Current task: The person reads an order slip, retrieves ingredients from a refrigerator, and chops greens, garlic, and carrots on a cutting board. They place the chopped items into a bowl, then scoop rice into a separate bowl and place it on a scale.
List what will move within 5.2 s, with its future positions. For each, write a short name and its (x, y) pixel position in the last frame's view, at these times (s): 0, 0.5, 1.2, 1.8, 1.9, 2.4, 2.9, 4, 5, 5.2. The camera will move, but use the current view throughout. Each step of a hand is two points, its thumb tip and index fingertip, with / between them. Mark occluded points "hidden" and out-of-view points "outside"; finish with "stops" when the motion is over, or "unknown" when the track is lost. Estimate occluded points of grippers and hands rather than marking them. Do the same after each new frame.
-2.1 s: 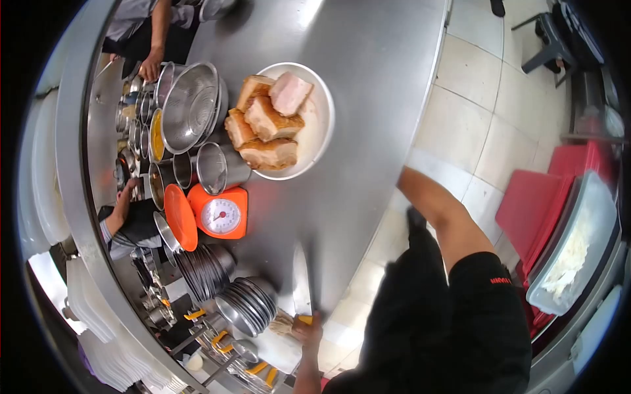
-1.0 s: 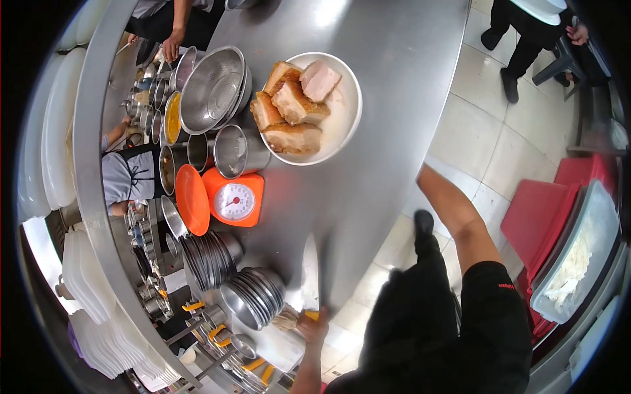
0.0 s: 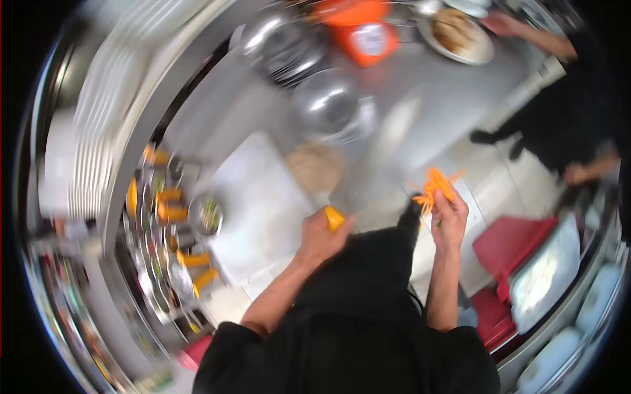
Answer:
yellow-handled chef's knife: (360, 182) (232, 262) (237, 260) (240, 264) (241, 265) (242, 268) (249, 260) (249, 225) (257, 217) (253, 215)
bunch of carrot strips: (436, 188) (252, 225) (252, 231) (253, 227) (259, 227) (259, 232) stops
left hand: (349, 217)/(334, 221) (243, 293)/(242, 299) (246, 286)/(247, 293) (242, 287)/(245, 291) (241, 287)/(245, 290) (242, 286)/(246, 289) (250, 282)/(252, 292) (245, 251)/(252, 263) (257, 249)/(261, 257) (253, 244)/(258, 255)
right hand: (435, 189)/(433, 174) (258, 227)/(250, 218) (258, 222)/(253, 219) (256, 235)/(249, 215) (260, 236)/(252, 217) (263, 239)/(255, 224) (261, 232)/(258, 227) (261, 234)/(259, 229) stops

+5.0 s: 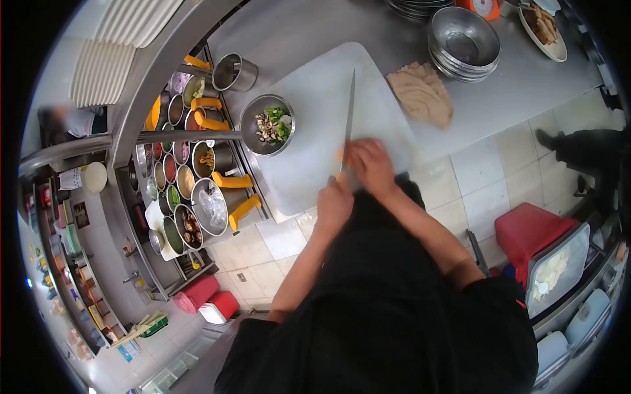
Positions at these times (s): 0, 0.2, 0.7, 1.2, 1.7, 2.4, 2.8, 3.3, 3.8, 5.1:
yellow-handled chef's knife: (348, 133) (348, 129) (347, 125) (350, 129) (355, 137) (357, 132) stops
left hand: (343, 172)/(340, 184) (344, 165)/(340, 181) (346, 159)/(338, 177) (349, 167)/(344, 182) (358, 173)/(351, 191) (358, 169)/(353, 186) (363, 163)/(357, 181) (357, 157)/(352, 175) (362, 169)/(354, 186) (359, 171)/(352, 187)
right hand: (356, 154)/(355, 149) (356, 155)/(356, 150) (363, 156)/(357, 146) (362, 151)/(359, 146) (363, 152)/(361, 146) (368, 155)/(365, 149) (370, 156)/(366, 148) (382, 152)/(376, 142) (375, 158)/(370, 145) (373, 153)/(366, 147)

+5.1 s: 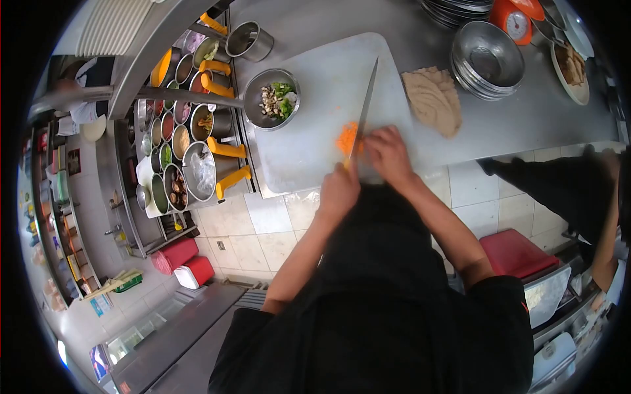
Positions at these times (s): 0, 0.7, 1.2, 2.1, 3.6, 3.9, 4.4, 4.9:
yellow-handled chef's knife: (363, 120) (364, 116) (359, 117) (369, 115) (377, 119) (378, 118) (345, 119) (339, 116)
left hand: (354, 162)/(345, 177) (355, 155)/(348, 160) (348, 150)/(337, 166) (361, 155)/(348, 171) (370, 154)/(361, 170) (372, 155)/(364, 167) (335, 146)/(346, 173) (330, 140)/(343, 165)
right hand: (373, 148)/(366, 140) (373, 147)/(369, 139) (364, 160)/(372, 138) (377, 153)/(372, 149) (387, 153)/(385, 153) (390, 156)/(386, 153) (372, 142)/(365, 126) (365, 157)/(355, 147)

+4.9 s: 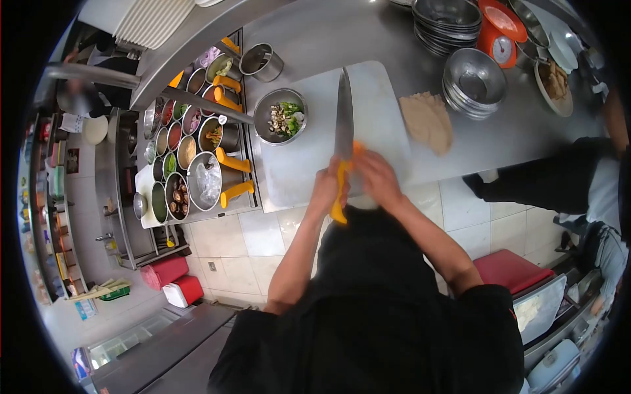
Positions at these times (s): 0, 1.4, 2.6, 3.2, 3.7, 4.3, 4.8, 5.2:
yellow-handled chef's knife: (344, 133) (351, 162) (333, 179) (323, 184) (349, 205) (278, 172) (273, 166) (267, 179)
bunch of carrot strips: (356, 152) (339, 165) (354, 160) (354, 158) hidden hidden hidden (286, 125)
left hand: (335, 154)/(346, 179) (326, 188)/(313, 186) (310, 212)/(299, 214) (294, 207)/(304, 229) (323, 209)/(325, 234) (250, 192)/(267, 214) (242, 191)/(257, 213) (234, 214)/(251, 235)
right hand: (366, 172)/(357, 162) (346, 143)/(354, 137) (348, 171)/(358, 153) (342, 162)/(363, 135) (345, 149)/(357, 132) (257, 113)/(251, 93) (251, 113)/(255, 103) (270, 107)/(272, 105)

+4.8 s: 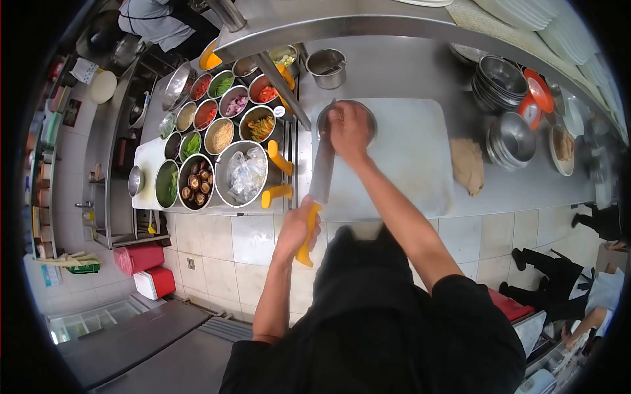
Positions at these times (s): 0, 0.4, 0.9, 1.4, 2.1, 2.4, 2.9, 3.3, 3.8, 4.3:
yellow-handled chef's knife: (321, 175) (315, 187) (264, 260) (262, 231) (279, 207) (279, 207) (279, 207) (279, 207) hidden hidden
bunch of carrot strips: hidden (348, 138) (348, 138) (348, 138) (348, 138) (358, 157) (436, 174) (458, 156) (410, 85) (414, 69)
steel bowl of chopped vegetables: (347, 124) (347, 124) (347, 124) (347, 124) (346, 129) (357, 149) (434, 165) (454, 149) (405, 82) (404, 67)
left hand: (308, 194)/(316, 221) (297, 218)/(306, 244) (254, 280)/(252, 305) (254, 236)/(249, 253) (338, 150)/(339, 152) (337, 165)/(336, 163) (411, 180)/(410, 178) (439, 165)/(437, 158) (395, 90)/(396, 87) (402, 85)/(404, 89)
right hand: (332, 116)/(339, 107) (344, 115)/(346, 114) (391, 141)/(390, 136) (428, 201)/(427, 182) (410, 251)/(414, 248) (406, 325)/(407, 326) (449, 316)/(448, 317) (489, 274)/(493, 271) (467, 180)/(472, 162) (467, 188)/(468, 177)

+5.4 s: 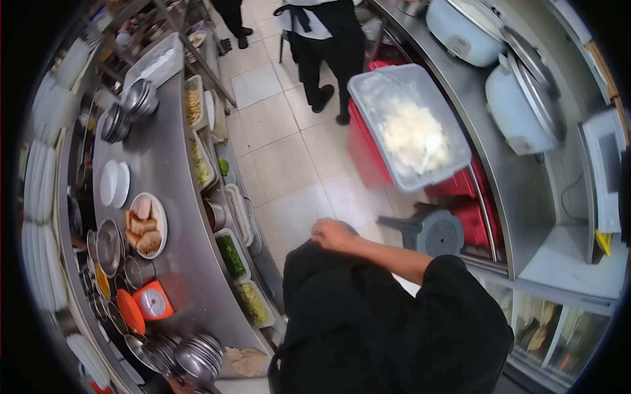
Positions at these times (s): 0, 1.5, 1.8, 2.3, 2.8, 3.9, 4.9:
empty steel bowl: (158, 357) (158, 357) (155, 359) (162, 365) (158, 364) (390, 127) (388, 119)
white rice paddle: (431, 148) (433, 148) (424, 151) (420, 147) hidden (430, 132) (430, 132)
left hand: (171, 358)/(179, 359) (171, 373)/(172, 374) (162, 375)/(165, 375) (176, 382)/(179, 382) (158, 383)/(165, 387) (385, 135)/(384, 137) (389, 128)/(389, 131)
right hand: (316, 239)/(317, 236) (432, 170)/(434, 169) (415, 173)/(419, 171) (408, 158)/(414, 152) (428, 142)/(423, 130) (454, 141)/(456, 138) (403, 166)/(398, 171)

